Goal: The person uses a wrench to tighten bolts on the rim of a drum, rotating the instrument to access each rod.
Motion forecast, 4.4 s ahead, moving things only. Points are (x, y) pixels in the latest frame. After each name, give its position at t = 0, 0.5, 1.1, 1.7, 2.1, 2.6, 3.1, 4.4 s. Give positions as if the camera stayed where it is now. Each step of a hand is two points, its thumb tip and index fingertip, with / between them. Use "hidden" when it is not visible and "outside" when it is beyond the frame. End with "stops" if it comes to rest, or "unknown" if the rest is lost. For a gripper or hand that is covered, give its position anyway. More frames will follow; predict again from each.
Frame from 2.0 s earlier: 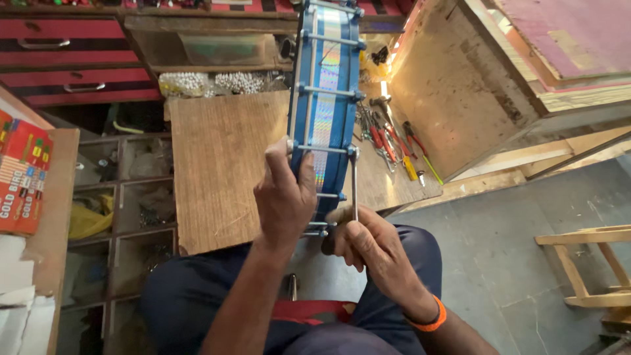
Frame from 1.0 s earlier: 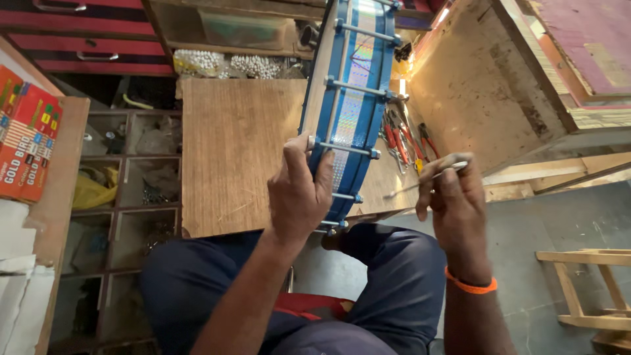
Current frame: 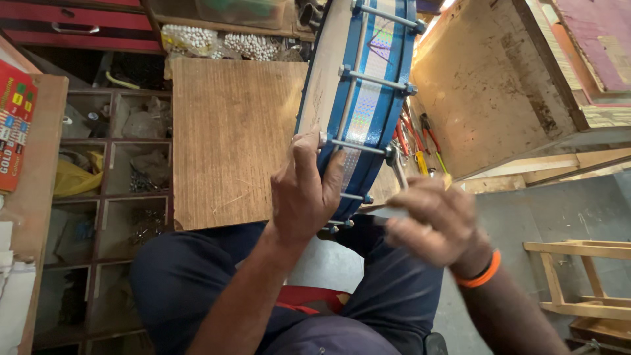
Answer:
blue drum with holographic band: (359, 106) (357, 110) (359, 105) (361, 104) (357, 103) (361, 92) (358, 97) (371, 94)
silver open-ended wrench: (400, 177) (454, 136) (402, 187) (433, 103) (419, 213) (350, 233) (350, 219) (375, 204)
small silver socket spanner: (321, 139) (321, 143) (325, 139) (325, 138) (317, 134) (308, 172) (314, 138) (344, 68)
left hand: (343, 151)/(319, 133) (343, 153)/(318, 135) (348, 154)/(320, 131) (348, 152)/(323, 132) (327, 143)/(319, 139) (309, 177)/(310, 170) (317, 145)/(315, 140) (345, 84)/(341, 55)
right hand: (377, 234)/(386, 217) (503, 116)/(510, 99) (381, 214)/(385, 225) (434, 85)/(435, 79) (429, 195)/(424, 177) (342, 226)/(344, 209) (350, 202)/(350, 187) (366, 175)/(362, 169)

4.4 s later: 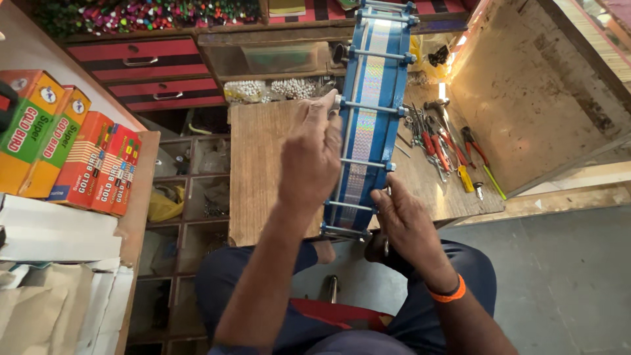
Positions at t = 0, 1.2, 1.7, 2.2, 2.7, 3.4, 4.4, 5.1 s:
silver open-ended wrench: (386, 219) (419, 123) (422, 106) (415, 136) (410, 159) (402, 158) (487, 76) (400, 143)
left hand: (338, 116)/(333, 92) (356, 120)/(335, 102) (357, 121)/(337, 102) (351, 120)/(331, 96) (356, 117)/(335, 96) (351, 123)/(332, 103) (353, 122)/(333, 100) (356, 122)/(334, 101)
right hand: (375, 193)/(373, 187) (428, 128)/(431, 132) (433, 87)/(432, 84) (412, 107)/(396, 99) (396, 190)/(390, 193) (382, 202)/(391, 187) (517, 38)/(537, 25) (383, 185)/(388, 180)

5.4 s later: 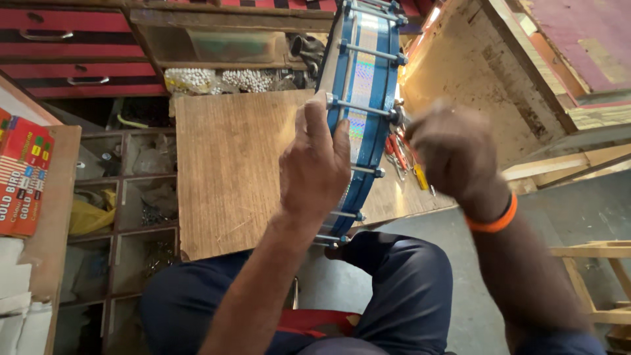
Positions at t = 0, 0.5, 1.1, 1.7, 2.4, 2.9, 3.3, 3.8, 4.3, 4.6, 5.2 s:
silver open-ended wrench: (405, 121) (471, 106) (367, 255) (358, 249) (356, 249) (439, 206) (416, 185) (402, 174) (449, 157) (412, 185) (404, 159)
small silver socket spanner: (328, 101) (338, 98) (310, 106) (330, 151) (328, 153) (328, 153) (329, 154) (330, 154) (329, 151) (329, 153) (332, 149)
left hand: (345, 123)/(323, 98) (357, 116)/(333, 97) (312, 116)/(316, 109) (324, 158)/(327, 142) (339, 160)/(327, 154) (350, 170)/(325, 157) (349, 172)/(325, 159) (347, 173)/(325, 158) (347, 170)/(324, 158) (348, 170)/(324, 160) (350, 169)/(327, 154)
right hand: (420, 128)/(423, 135) (535, 46)/(512, 62) (361, 242)/(358, 220) (352, 237)/(352, 217) (351, 237)/(353, 219) (446, 198)/(443, 194) (427, 200)/(437, 201) (415, 181)/(411, 194) (485, 155)/(484, 158) (412, 212)/(425, 212) (419, 152)/(419, 158)

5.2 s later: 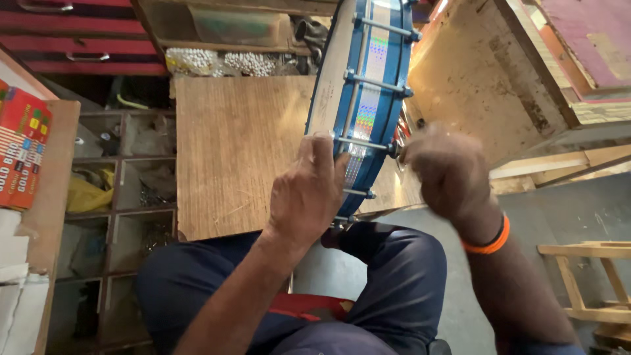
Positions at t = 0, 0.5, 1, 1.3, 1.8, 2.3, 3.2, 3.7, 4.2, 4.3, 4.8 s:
blue drum with holographic band: (363, 106) (360, 113) (361, 111) (358, 111) (354, 101) (356, 102) (357, 122) (359, 114) (363, 114) (362, 111) (371, 115)
silver open-ended wrench: (404, 151) (460, 162) (392, 186) (397, 173) (458, 123) (362, 244) (355, 233) (364, 218) (356, 224) (356, 223) (446, 180)
small silver socket spanner: (331, 137) (329, 141) (329, 140) (329, 137) (323, 133) (326, 129) (316, 141) (322, 103) (331, 102) (327, 101) (338, 95)
left hand: (348, 158)/(325, 142) (347, 160)/(322, 152) (346, 159)/(322, 144) (346, 158)/(326, 142) (343, 152)/(318, 138) (317, 144)/(317, 130) (319, 147)/(317, 150) (315, 118)/(321, 93) (327, 112)/(326, 94) (345, 125)/(323, 104) (357, 115)/(334, 94)
right hand: (420, 144)/(420, 149) (501, 171)/(508, 163) (371, 215)/(371, 222) (389, 194)/(384, 201) (506, 94)/(518, 85) (354, 236)/(355, 215) (346, 225)/(352, 215) (355, 211)/(350, 194) (351, 214)/(346, 196) (349, 214)/(345, 197) (461, 167)/(460, 158)

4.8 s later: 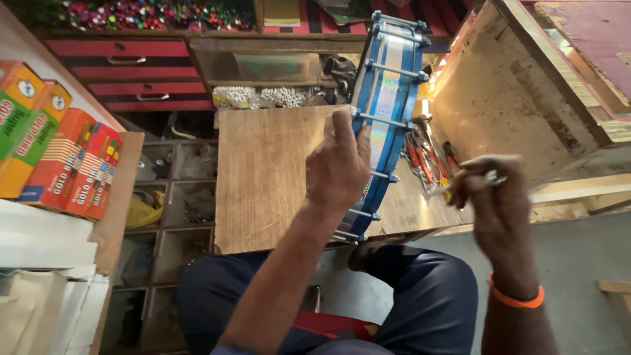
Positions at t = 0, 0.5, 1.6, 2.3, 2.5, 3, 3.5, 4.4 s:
silver open-ended wrench: (456, 186) (447, 139) (437, 111) (399, 176) (405, 181) (417, 168) (431, 134) (387, 258)
small silver socket spanner: (352, 112) (354, 109) (353, 126) (348, 126) (348, 126) (349, 118) (345, 126) (351, 96)
left hand: (370, 129)/(348, 111) (369, 125)/(349, 109) (369, 142)/(348, 126) (363, 143)/(344, 122) (364, 141)/(347, 122) (364, 134)/(348, 117) (360, 143)/(343, 119) (366, 114)/(347, 97)
right hand: (469, 174)/(468, 165) (458, 146)/(464, 144) (448, 81)/(458, 71) (396, 197)/(380, 202) (391, 214)/(391, 226) (400, 205)/(405, 199) (431, 130)/(447, 123) (383, 244)/(376, 227)

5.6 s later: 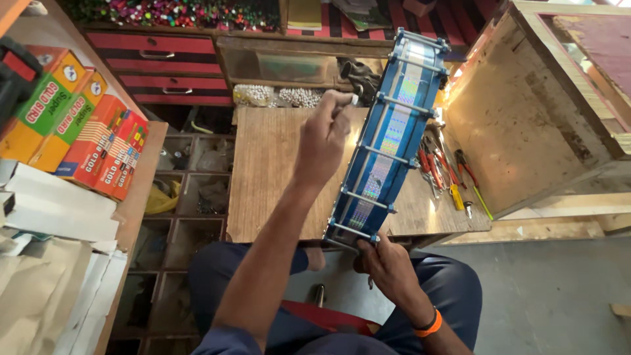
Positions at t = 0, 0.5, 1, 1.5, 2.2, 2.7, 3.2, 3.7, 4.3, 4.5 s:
blue drum with holographic band: (389, 140) (388, 136) (393, 135) (387, 135) (385, 132) (389, 132) (388, 133) (382, 139) (383, 133) (386, 127)
silver open-ended wrench: (372, 264) (373, 256) (386, 241) (441, 177) (411, 174) (425, 155) (410, 191) (409, 194) (415, 156) (440, 113)
small silver socket spanner: (353, 100) (359, 128) (362, 136) (358, 137) (358, 137) (357, 145) (354, 140) (352, 137) (350, 131) (350, 131)
left hand: (347, 108)/(352, 100) (355, 134)/(358, 122) (373, 152)/(359, 133) (372, 152)/(356, 136) (370, 152)/(354, 135) (369, 159)/(353, 136) (368, 153)/(353, 135) (365, 151)/(351, 132) stops
right hand: (362, 243)/(363, 232) (364, 234)/(363, 223) (379, 240)/(380, 220) (454, 188)/(460, 186) (399, 200)/(393, 200) (424, 122)/(417, 118) (409, 220)/(397, 234) (394, 220)/(405, 201) (403, 182)/(418, 163) (447, 87)/(443, 92)

